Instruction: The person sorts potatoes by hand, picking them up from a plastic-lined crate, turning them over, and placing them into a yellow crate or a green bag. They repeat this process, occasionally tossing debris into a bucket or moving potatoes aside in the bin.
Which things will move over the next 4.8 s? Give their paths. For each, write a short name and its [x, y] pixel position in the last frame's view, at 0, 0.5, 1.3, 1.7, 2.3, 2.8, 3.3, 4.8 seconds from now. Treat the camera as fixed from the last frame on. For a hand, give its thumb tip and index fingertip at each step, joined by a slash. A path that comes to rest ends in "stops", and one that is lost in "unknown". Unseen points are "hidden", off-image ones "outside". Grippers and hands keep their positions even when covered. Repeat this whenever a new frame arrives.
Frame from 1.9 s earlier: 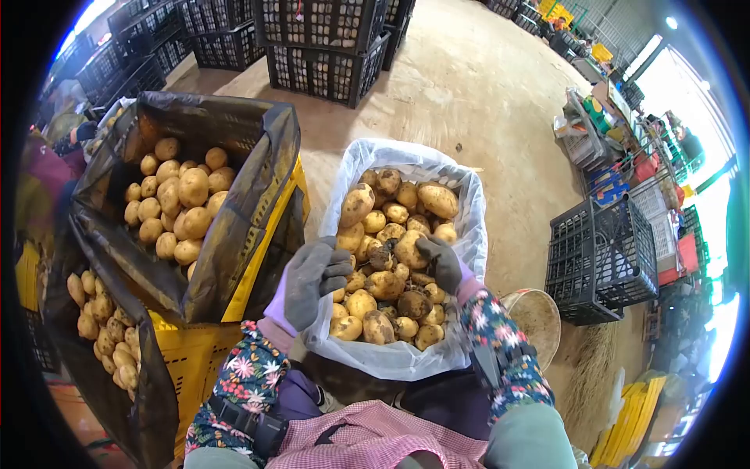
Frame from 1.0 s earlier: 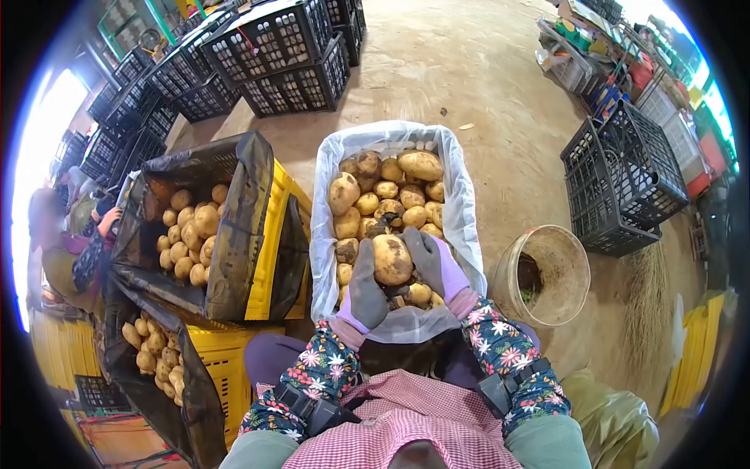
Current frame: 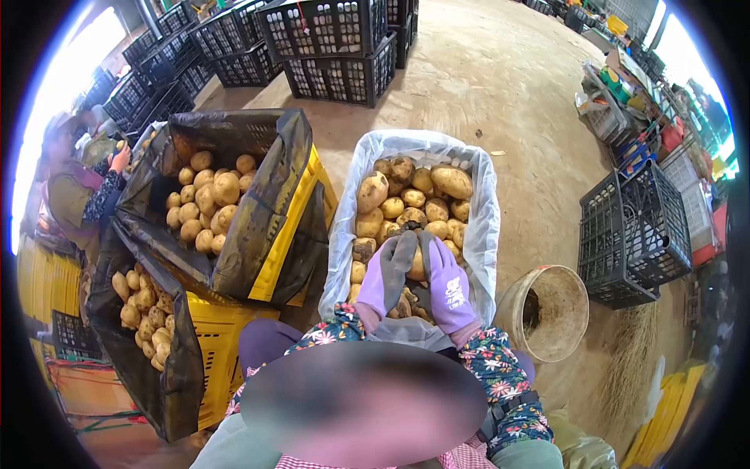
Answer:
oval potato with dirt spots: [415, 263] [438, 246] [432, 248] [420, 257] [413, 264] [417, 269] [408, 285] [410, 276]
left hand: [410, 239]/[413, 244] [424, 239]/[420, 225] [393, 229]/[416, 234] [403, 259]/[409, 237] [428, 290]/[410, 237] [428, 295]/[412, 244] [429, 313]/[422, 266] [419, 289]/[425, 249]
right hand: [421, 278]/[428, 238] [415, 265]/[446, 223] [415, 270]/[435, 228] [421, 265]/[422, 234] [428, 251]/[425, 239] [438, 252]/[423, 246] [424, 250]/[426, 269] [429, 263]/[420, 244]

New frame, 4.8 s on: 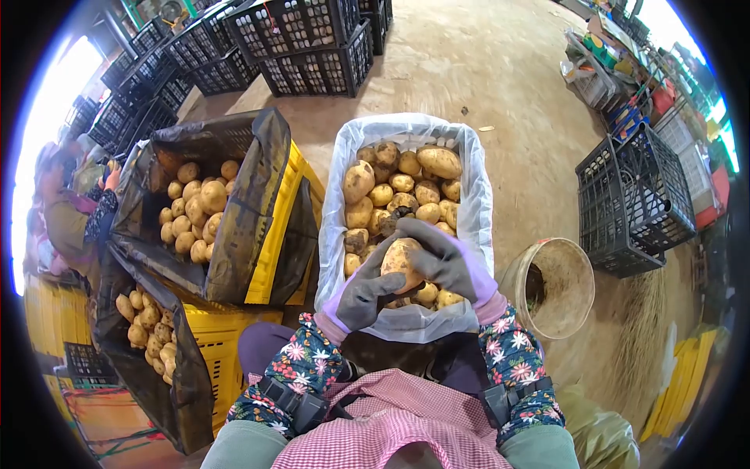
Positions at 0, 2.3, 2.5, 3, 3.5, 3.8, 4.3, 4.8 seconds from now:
oval potato with dirt spots: [402, 264] [200, 250] [193, 238] stops
large oblong yellow potato: hidden [396, 254] [396, 254] [391, 248] [384, 239] [382, 232] [394, 225] [393, 229]
left hand: [406, 278]/[411, 235] [173, 235]/[167, 225] [306, 234]/[293, 210] [351, 243]/[352, 232] [374, 253]/[374, 221] [354, 225]/[387, 216] [392, 248]/[374, 187] [385, 216]/[370, 198]
right hand: [416, 250]/[405, 231] [423, 217]/[413, 218] [410, 244]/[409, 227] [394, 252]/[386, 243] [379, 269]/[399, 214] [391, 242]/[405, 206] [428, 223]/[424, 199] [390, 255]/[410, 206]

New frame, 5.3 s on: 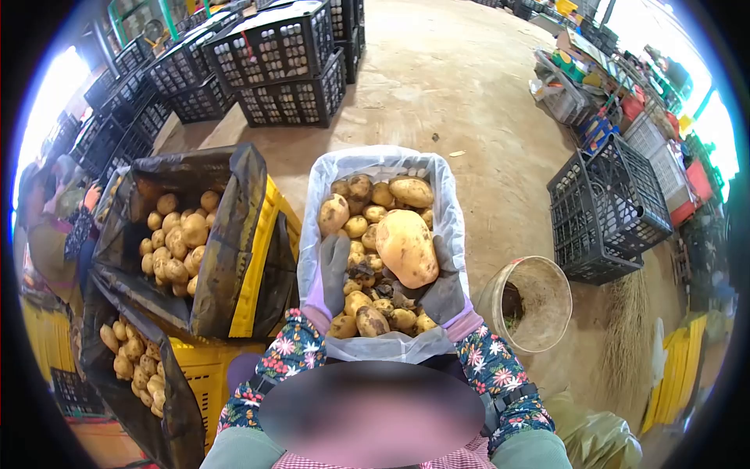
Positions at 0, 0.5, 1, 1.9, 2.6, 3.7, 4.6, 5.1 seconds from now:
large oblong yellow potato: [407, 247] [588, 321] outside hidden hidden hidden hidden hidden
large oval potato: hidden hidden hidden hidden [357, 296] [371, 281] [373, 291] [363, 297]
left hand: [347, 254]/[342, 238] [332, 288]/[339, 275] [336, 307]/[344, 285] [290, 258]/[304, 252] [328, 276]/[358, 272] [370, 301]/[392, 296] [359, 270]/[375, 265] [341, 267]/[372, 269]
right hand: [441, 239]/[404, 235] [625, 355]/[603, 319] outside [398, 318]/[399, 291] [367, 295]/[366, 267] [372, 285]/[381, 247] [379, 252]/[380, 246] [367, 271]/[357, 264]

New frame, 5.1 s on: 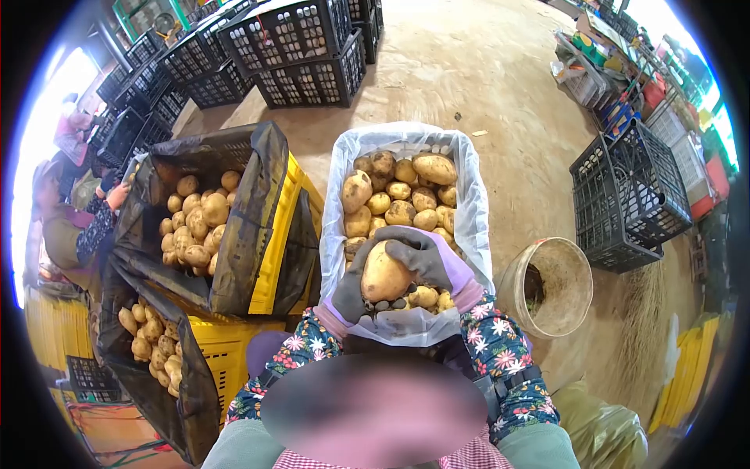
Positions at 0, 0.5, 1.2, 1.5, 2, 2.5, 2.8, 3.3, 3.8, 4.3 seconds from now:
large oval potato: [386, 272] [396, 263] [413, 247] [417, 250] [408, 246] [408, 251] [407, 253] [382, 255] [390, 269] [409, 274]
left hand: [364, 241]/[395, 244] [375, 243]/[387, 242] [394, 243]/[393, 234] [393, 242]/[395, 240] [412, 259]/[387, 216] [385, 234]/[383, 221] [393, 269]/[395, 224] [345, 237]/[386, 230] [411, 288]/[403, 241] [405, 296]/[391, 256]
right hand: [390, 244]/[380, 238] [407, 238]/[405, 232] [416, 254]/[426, 232] [402, 276]/[416, 239] [418, 264]/[433, 220] [436, 226]/[425, 235] [428, 223]/[418, 235] [430, 222]/[423, 216] [396, 258]/[385, 242] [402, 253]/[390, 251]

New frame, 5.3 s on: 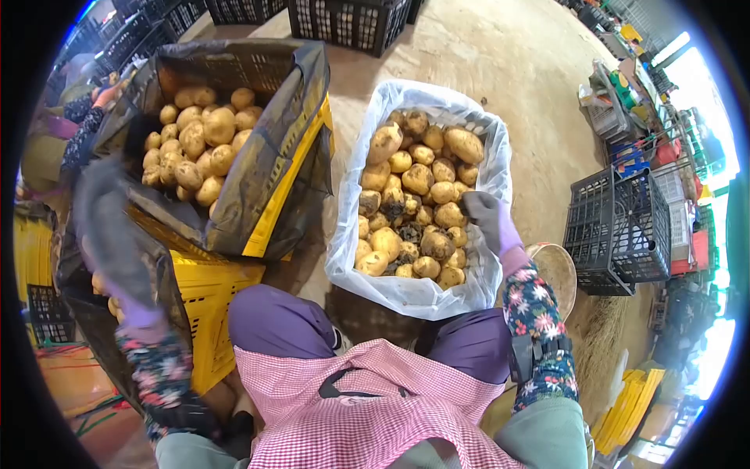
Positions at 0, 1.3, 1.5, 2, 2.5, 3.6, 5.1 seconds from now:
round smooth yellow potato: [386, 243] [420, 229] [429, 227] [457, 220] [427, 218] [416, 239] [431, 235]
left hand: [131, 202]/[125, 174] [394, 210]/[417, 206] [405, 208]/[421, 208] [426, 214]/[419, 199] [410, 195]/[428, 197] [404, 209]/[424, 205] [402, 202]/[427, 213]
right hand: [463, 202]/[459, 199] [444, 234]/[440, 204] [435, 238]/[440, 201] [496, 201]/[444, 204] [459, 219]/[452, 207] [416, 257]/[432, 216] [429, 255]/[438, 202]

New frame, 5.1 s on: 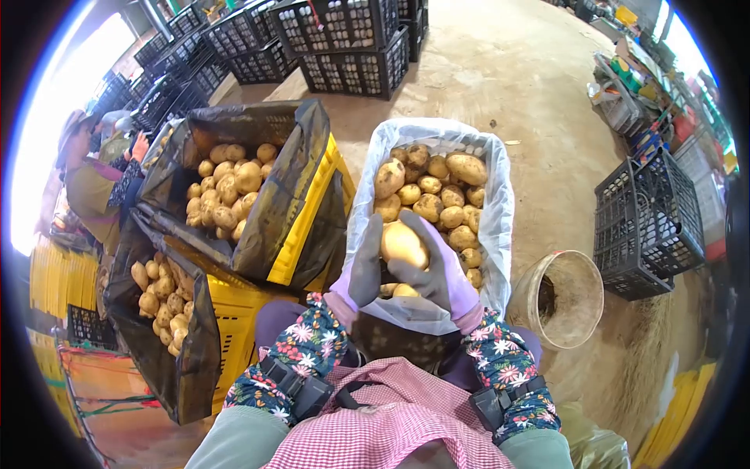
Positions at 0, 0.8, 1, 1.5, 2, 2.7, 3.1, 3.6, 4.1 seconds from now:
round smooth yellow potato: [403, 246] hidden outside hidden hidden hidden hidden hidden hidden
potato with dark mud patch: hidden hidden hidden [457, 288] [434, 269] [402, 241] stops
left hand: [375, 221]/[407, 230] [398, 266]/[409, 271] [410, 271]/[419, 269] [398, 246]/[407, 247] [368, 208]/[382, 213] [397, 251]/[409, 223] [402, 250]/[408, 225] [394, 233]/[403, 225] [393, 228]/[407, 222]

